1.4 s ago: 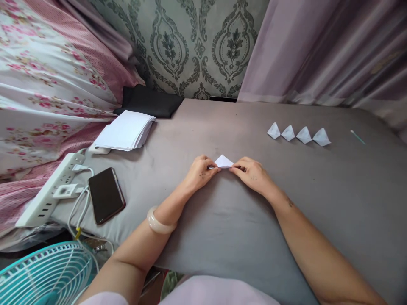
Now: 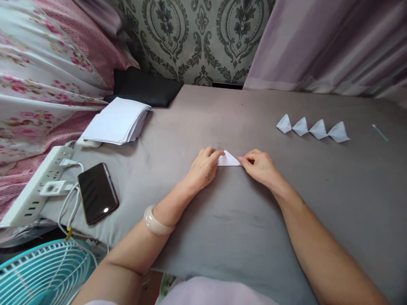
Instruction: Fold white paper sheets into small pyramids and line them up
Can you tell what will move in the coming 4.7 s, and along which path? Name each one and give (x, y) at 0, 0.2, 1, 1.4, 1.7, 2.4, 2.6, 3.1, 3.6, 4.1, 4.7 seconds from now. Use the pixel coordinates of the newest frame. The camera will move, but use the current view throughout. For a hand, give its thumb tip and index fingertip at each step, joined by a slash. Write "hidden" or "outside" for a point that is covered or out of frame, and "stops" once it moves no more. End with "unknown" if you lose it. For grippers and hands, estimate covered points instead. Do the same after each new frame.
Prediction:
left hand: (216, 161)/(224, 154) (216, 161)/(226, 158) (215, 162)/(226, 158) (216, 162)/(226, 159) (207, 154)/(214, 151) (209, 163)/(210, 164) (211, 162)/(209, 164) (211, 163)/(208, 161) (215, 168)/(224, 167) (219, 177)/(226, 164) (218, 164)/(221, 164)
right hand: (240, 158)/(241, 166) (243, 157)/(243, 166) (241, 163)/(244, 168) (244, 153)/(240, 151) (230, 165)/(222, 163) (228, 172)/(215, 164) (228, 172)/(215, 164) (230, 172)/(216, 164) (244, 154)/(237, 151) (231, 173)/(221, 160) (229, 161)/(222, 157)

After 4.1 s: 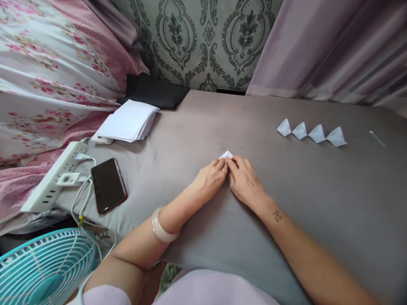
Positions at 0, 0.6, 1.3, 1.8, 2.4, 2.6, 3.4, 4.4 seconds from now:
folded white paper: (227, 157) (227, 159) (229, 162) (237, 157) (230, 150) (227, 149) (236, 163) (231, 161)
left hand: (222, 174)/(229, 163) (221, 162)/(224, 163) (230, 163)/(227, 151) (234, 163)/(229, 159) (228, 157)/(225, 153) (225, 156)/(223, 152) (232, 155)/(235, 166) (230, 167)/(226, 162)
right hand: (233, 171)/(224, 159) (232, 160)/(225, 156) (233, 162)/(234, 157) (242, 154)/(239, 152) (243, 158)/(237, 148) (239, 161)/(233, 148) (241, 164)/(232, 164) (237, 164)/(236, 163)

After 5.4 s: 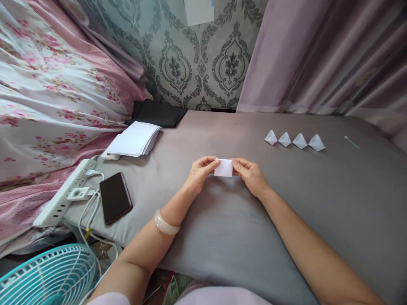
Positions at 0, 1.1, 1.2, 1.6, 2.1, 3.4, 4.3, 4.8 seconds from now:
left hand: (221, 161)/(219, 163) (226, 168)/(225, 168) (227, 169)/(224, 169) (229, 173)/(225, 175) (233, 173)/(226, 179) (217, 172)/(220, 169) (217, 174)/(218, 175) (216, 171)/(216, 175)
right hand: (231, 162)/(226, 164) (229, 163)/(226, 166) (229, 163)/(228, 169) (229, 163)/(225, 161) (235, 157)/(229, 163) (229, 173)/(226, 172) (231, 172)/(229, 175) (230, 171)/(231, 174)

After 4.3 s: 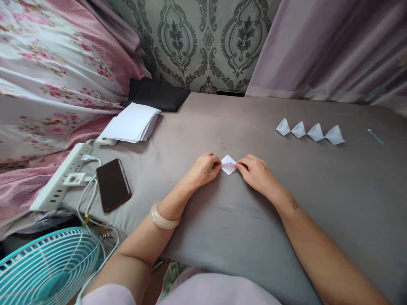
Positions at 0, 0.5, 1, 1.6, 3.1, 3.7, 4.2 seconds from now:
left hand: (221, 165)/(222, 167) (221, 163)/(220, 166) (221, 163)/(219, 166) (222, 162)/(219, 165) (218, 162)/(218, 166) (219, 162)/(220, 160) (219, 164)/(230, 163)
right hand: (237, 164)/(234, 167) (236, 163)/(237, 166) (235, 162)/(236, 166) (241, 162)/(238, 167) (237, 162)/(237, 166) (236, 163)/(238, 166) (246, 161)/(244, 157)

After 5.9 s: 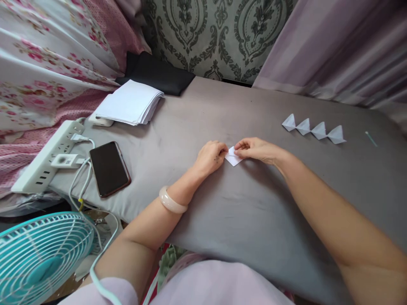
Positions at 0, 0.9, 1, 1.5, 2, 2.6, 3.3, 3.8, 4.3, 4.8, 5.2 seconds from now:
folded white paper: (233, 156) (234, 157) (234, 156) (235, 157) (234, 156) (235, 150) (240, 141) (239, 146) (235, 150) stops
left hand: (223, 152)/(228, 154) (228, 155)/(236, 157) (227, 155)/(237, 157) (225, 157)/(235, 159) (229, 154)/(229, 149) (241, 143)/(233, 139) (240, 146)/(236, 146) (233, 147)/(234, 149) (230, 153)/(230, 155) (228, 150)/(227, 152) (229, 150)/(226, 153)
right hand: (234, 153)/(235, 151) (236, 157)/(235, 154) (237, 159)/(236, 155) (242, 158)/(240, 156) (241, 156)/(239, 151) (239, 151)/(237, 148) (241, 147)/(239, 145) (249, 149)/(241, 149) (241, 156)/(238, 155) (244, 151)/(241, 155) (243, 152)/(243, 156)

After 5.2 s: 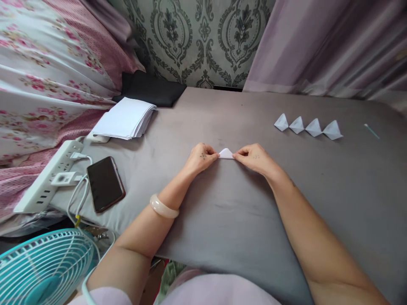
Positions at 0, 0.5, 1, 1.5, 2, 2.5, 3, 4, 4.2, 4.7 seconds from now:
left hand: (220, 155)/(217, 158) (218, 155)/(216, 159) (218, 156)/(228, 156) (218, 156)/(228, 156) (218, 156)/(228, 156) (218, 155)/(227, 156) (210, 150)/(217, 146) (206, 149)/(213, 144) (205, 149)/(213, 144) (210, 150)/(217, 145)
right hand: (234, 156)/(235, 160) (234, 156)/(236, 160) (236, 155)/(237, 160) (237, 157)/(237, 158) (237, 159)/(236, 158) (239, 153)/(237, 153) (224, 156)/(224, 154) (217, 158)/(223, 156) (216, 158)/(222, 156) (220, 158)/(221, 156)

